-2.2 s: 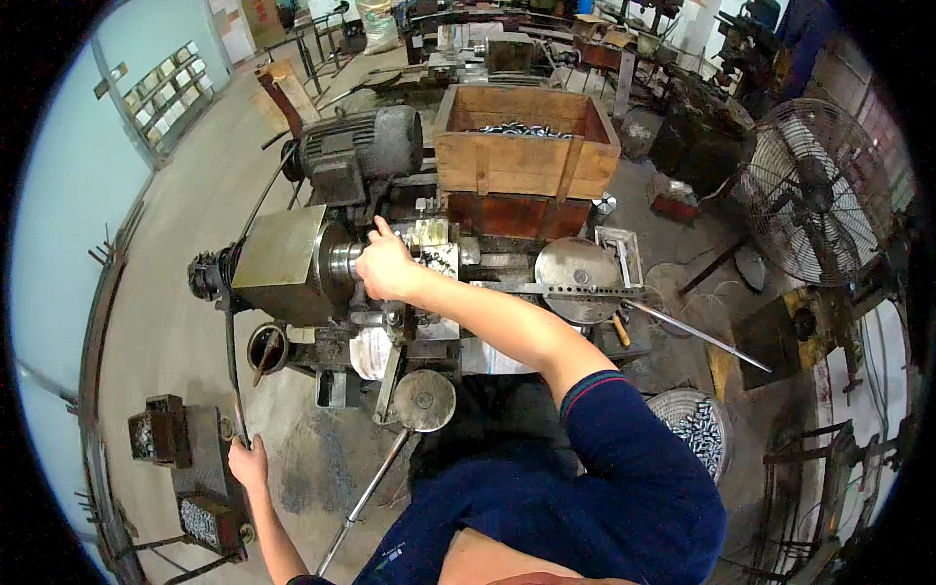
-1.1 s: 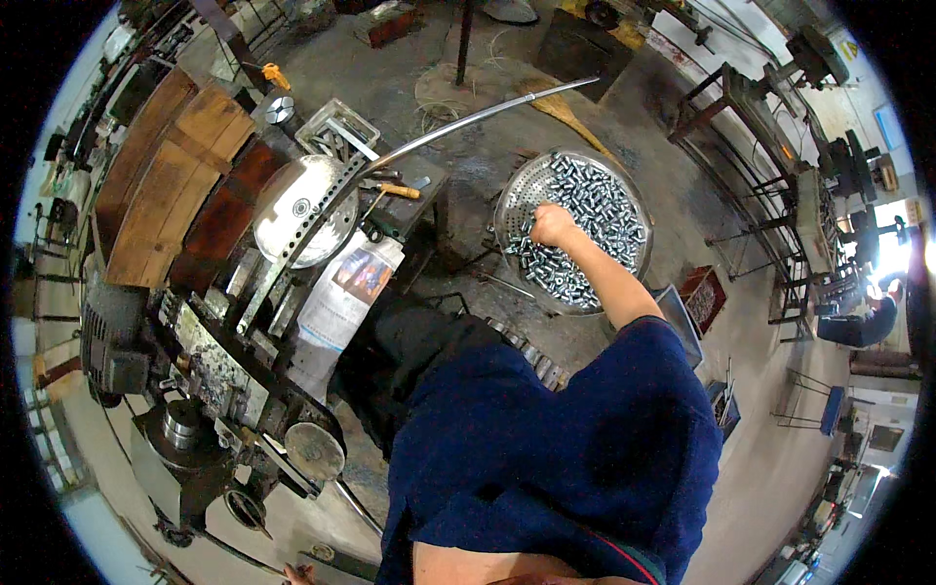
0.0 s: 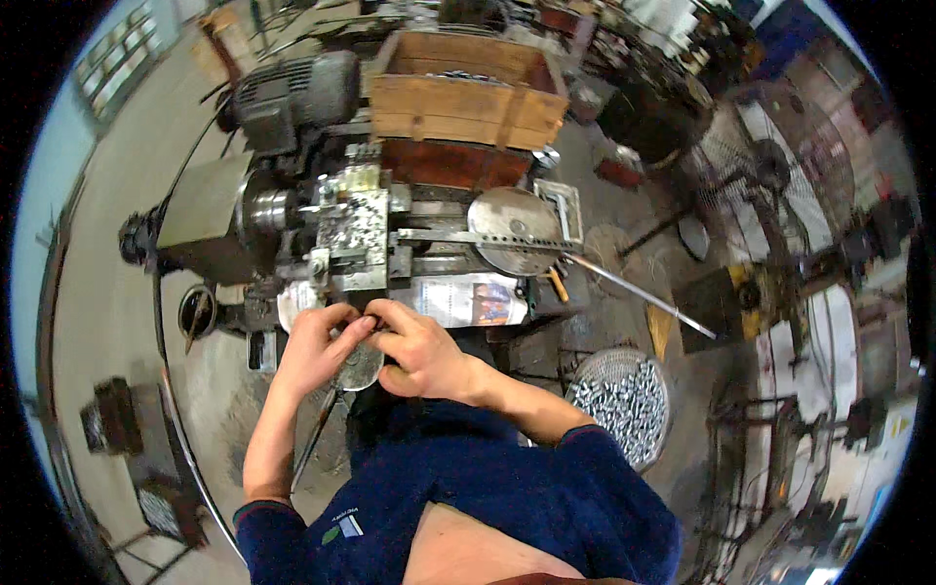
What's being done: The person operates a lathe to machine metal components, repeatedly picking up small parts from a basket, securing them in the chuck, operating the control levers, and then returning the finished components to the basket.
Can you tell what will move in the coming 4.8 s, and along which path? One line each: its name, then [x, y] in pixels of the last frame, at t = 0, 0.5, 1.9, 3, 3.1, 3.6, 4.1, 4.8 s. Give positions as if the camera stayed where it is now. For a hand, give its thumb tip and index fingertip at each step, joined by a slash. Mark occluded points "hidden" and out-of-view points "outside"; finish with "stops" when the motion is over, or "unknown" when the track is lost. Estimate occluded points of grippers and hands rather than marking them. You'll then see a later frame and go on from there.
long curved clamping lever: [165, 383] [165, 383] [138, 371] [147, 363] stops
straight steel feed lever: [643, 295] [643, 295] [643, 295] [633, 325] [625, 337] [563, 368] [613, 339] [640, 297]
short black switch handle: hidden hidden hidden [238, 352] [241, 344] [255, 350] [247, 356] [258, 358]
small metal sleeve: [366, 317] [354, 300] [301, 209] stops
left hand: [368, 323]/[357, 328] [315, 319]/[313, 310] [146, 414]/[138, 412] [251, 362]/[246, 356] [246, 358]/[244, 352] [249, 389]/[243, 386] [255, 358]/[244, 349] [267, 367]/[255, 366]
right hand: [388, 369]/[372, 340] [364, 330]/[345, 312] [314, 235]/[308, 219] [623, 329]/[630, 326] [618, 344]/[626, 340] [556, 400]/[570, 390] [617, 349]/[626, 349] [604, 302]/[621, 276]

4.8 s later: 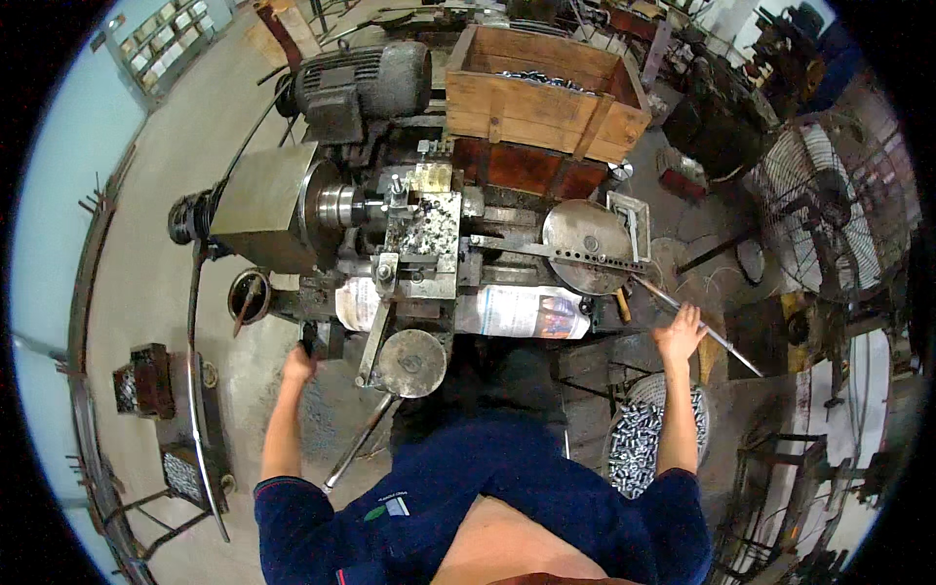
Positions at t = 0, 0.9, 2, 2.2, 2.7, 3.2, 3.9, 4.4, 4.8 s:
long curved clamping lever: [190, 355] [215, 359] [202, 311] [202, 309] [212, 334] [214, 405] [214, 405] [208, 399] [198, 372]
small metal sleeve: hidden hidden hidden hidden [667, 378] [444, 313] [398, 250] [379, 198] [388, 196]
left hand: [316, 353]/[304, 350] [234, 386]/[226, 403] [214, 344]/[215, 355] [213, 340]/[215, 354] [239, 365]/[226, 342] [438, 325]/[426, 329] [311, 309]/[314, 297] [223, 415]/[212, 410] [221, 401]/[215, 404]
right hand: [664, 325]/[684, 300] [372, 230]/[372, 223] [672, 411]/[675, 408] [645, 422]/[649, 417] [656, 387]/[660, 372] [459, 372]/[433, 338] [408, 281]/[392, 259] [383, 233]/[385, 215] [389, 233]/[382, 216]

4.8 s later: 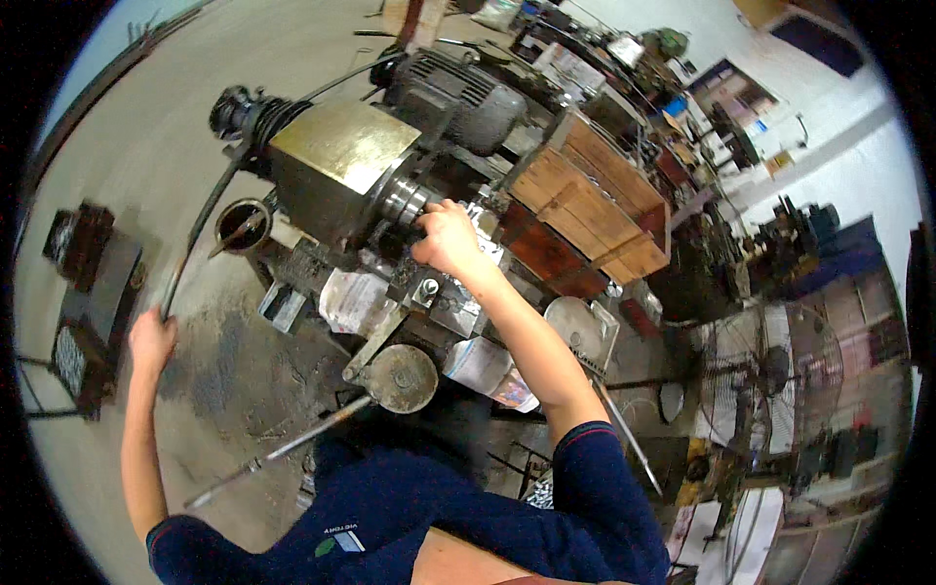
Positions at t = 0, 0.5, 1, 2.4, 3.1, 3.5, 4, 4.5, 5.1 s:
long curved clamping lever: [175, 278] [175, 232] [385, 285] [385, 285] [385, 285] [385, 285] [194, 283] [221, 294] [216, 255]
straight steel feed lever: [629, 436] [629, 436] [637, 444] [569, 460] [630, 425] stops
short black switch handle: hidden hidden [264, 280] [258, 294] [267, 294] [270, 299] hidden hidden hidden
sliding lathe tool carriage: [461, 292] [461, 292] [461, 292] [440, 259] [435, 263] [461, 266] stops
small metal sleeve: [429, 212] [407, 211] [407, 211] [407, 211] [407, 211] [407, 211] hidden hidden hidden
left hand: [160, 318]/[151, 317] [140, 267]/[132, 259] [247, 293]/[247, 275] [251, 303]/[242, 287] [269, 307]/[258, 297] [242, 297]/[241, 293] [137, 281]/[133, 297] [183, 321]/[168, 325] [192, 278]/[188, 283]
right hand: [422, 247]/[422, 229] [439, 267]/[439, 237] [585, 409]/[594, 397] [566, 478]/[571, 479] [622, 424]/[634, 421] [563, 357]/[581, 332] [415, 242]/[417, 228] [424, 240]/[430, 228] [569, 290]/[579, 256]

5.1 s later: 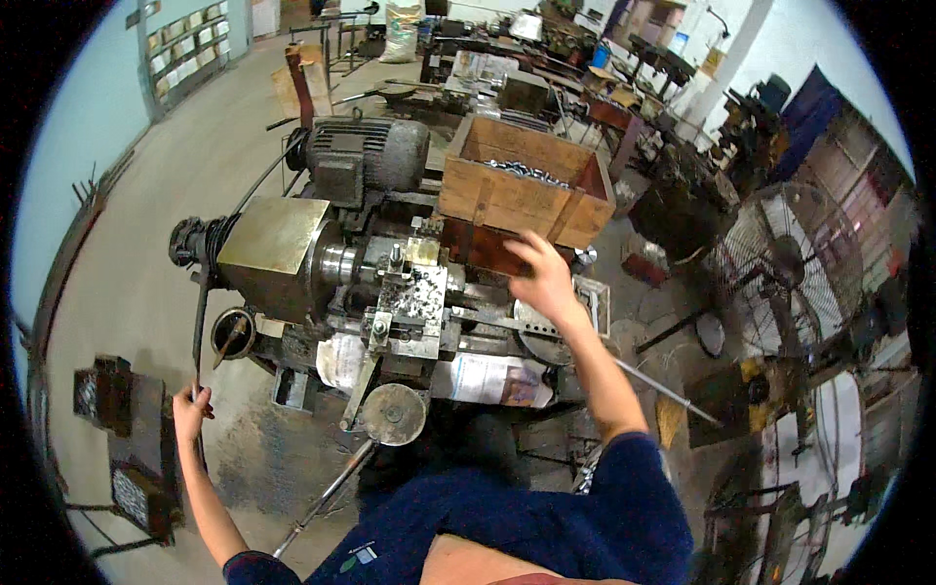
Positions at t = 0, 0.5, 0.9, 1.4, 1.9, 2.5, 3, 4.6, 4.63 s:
long curved clamping lever: [197, 363] [196, 370] [197, 370] [181, 346] [214, 331] [210, 396] [210, 396] [197, 391] [197, 390]
small metal sleeve: hidden hidden hidden hidden hidden [478, 384] [460, 394] [370, 263] [370, 264]
left hand: [206, 389]/[205, 394] [205, 387]/[205, 392] [206, 388]/[205, 392] [197, 393]/[197, 400] [221, 393]/[208, 388] [459, 383]/[463, 387] [463, 397]/[455, 406] [209, 435]/[197, 435] [208, 435]/[196, 435]
right hand: [521, 281]/[515, 245] [615, 478]/[623, 478] [608, 479]/[625, 480] [603, 483]/[606, 487] [604, 492]/[607, 490] [497, 431]/[491, 398] [475, 440]/[464, 410] [377, 296]/[373, 281] [378, 296]/[373, 281]

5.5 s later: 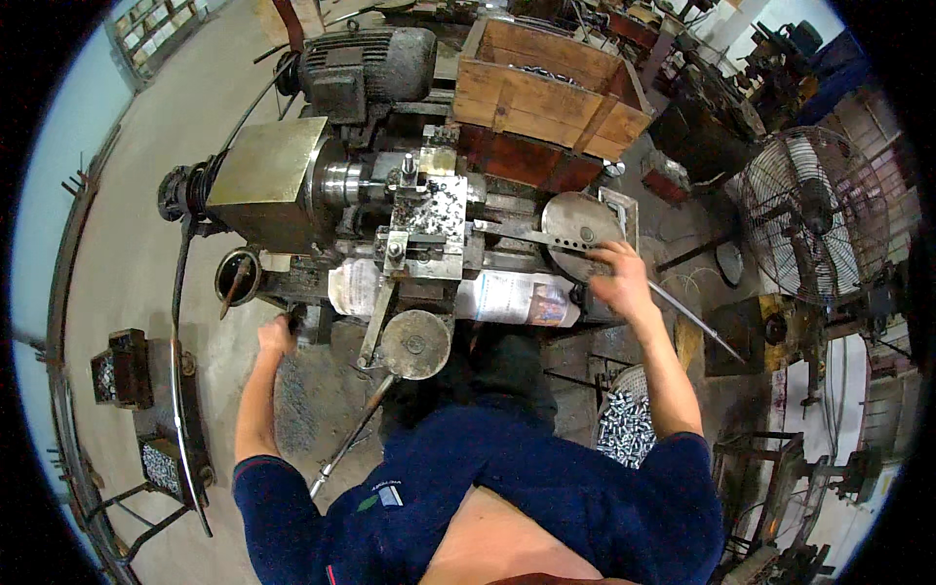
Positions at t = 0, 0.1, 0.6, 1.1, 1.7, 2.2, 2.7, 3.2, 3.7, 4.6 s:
long curved clamping lever: [174, 336] [174, 336] [174, 336] [174, 336] [174, 336] [174, 336] [182, 330] [199, 324] [191, 294] [205, 281]
straight steel feed lever: [690, 316] [693, 319] [651, 348] [603, 376] [686, 315] stops
short black switch handle: [292, 316] [277, 305] [289, 320] [289, 320] [298, 315] [292, 326] hidden hidden hidden hidden
small metal sleeve: [373, 184] [373, 184] [373, 184] [373, 184] [373, 184] [373, 184] [404, 141] [443, 94] hidden hidden
left hand: [289, 330]/[283, 322] [282, 326]/[279, 319] [281, 378]/[276, 369] [291, 350]/[288, 345] [306, 323]/[293, 330] [290, 341]/[282, 331] [188, 357]/[177, 366] [220, 358]/[214, 360] [200, 336]/[202, 342] [209, 320]/[197, 307]
right hand: [596, 279]/[594, 253] [628, 293]/[631, 270] [650, 367]/[661, 361] [597, 405]/[605, 400] [679, 313]/[686, 311] [610, 284]/[621, 256] [378, 213]/[377, 202] [452, 135]/[460, 113] [665, 312]/[670, 292] [626, 377]/[628, 364]

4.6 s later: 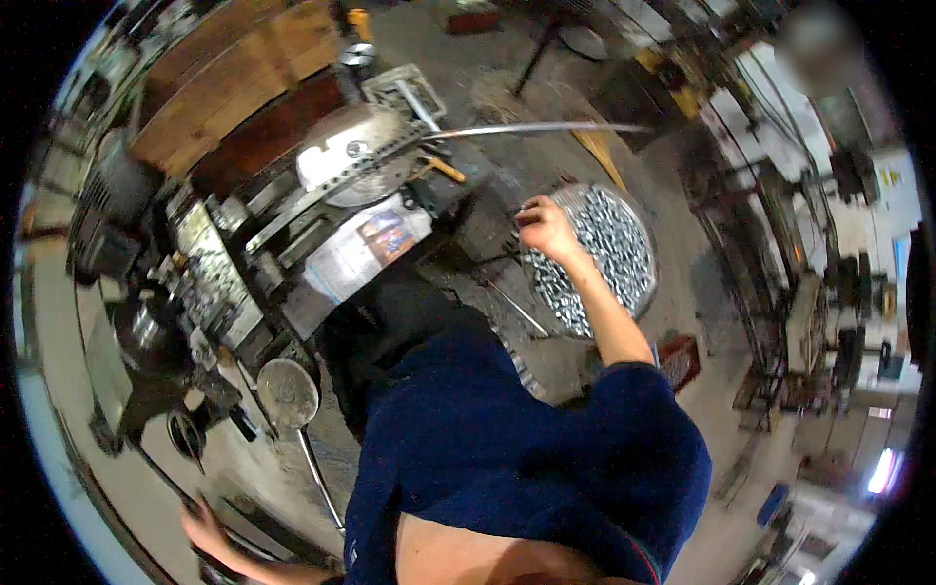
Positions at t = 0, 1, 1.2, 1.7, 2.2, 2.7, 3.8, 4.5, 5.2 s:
long curved clamping lever: [165, 477] [201, 553] [201, 553] [210, 512] [202, 527] [198, 516] stops
straight steel feed lever: [538, 126] [538, 126] [538, 126] [538, 126] [538, 126] [538, 126] [503, 244] [544, 164] [546, 134]
sliding lathe tool carriage: [216, 278] [216, 278] [216, 278] [216, 278] [216, 278] [216, 278] [235, 268] [245, 268] [256, 250]
small metal sleeve: [524, 216] [235, 327] [188, 286] [188, 265] hidden hidden [188, 286] stops
left hand: [195, 492]/[184, 490] [208, 386]/[218, 386] [185, 447]/[179, 436] [254, 527]/[250, 530] [231, 552]/[229, 554] [260, 432]/[251, 434] [280, 458]/[279, 455] [251, 424]/[238, 425] [261, 413]/[253, 420]
right hand: [522, 235]/[515, 221] [244, 385]/[224, 384] [198, 334]/[185, 326] [190, 307]/[184, 295] [190, 307]/[187, 291] [267, 254]/[242, 240] [517, 273]/[527, 261] [548, 171]/[561, 163] [515, 156]/[523, 117]

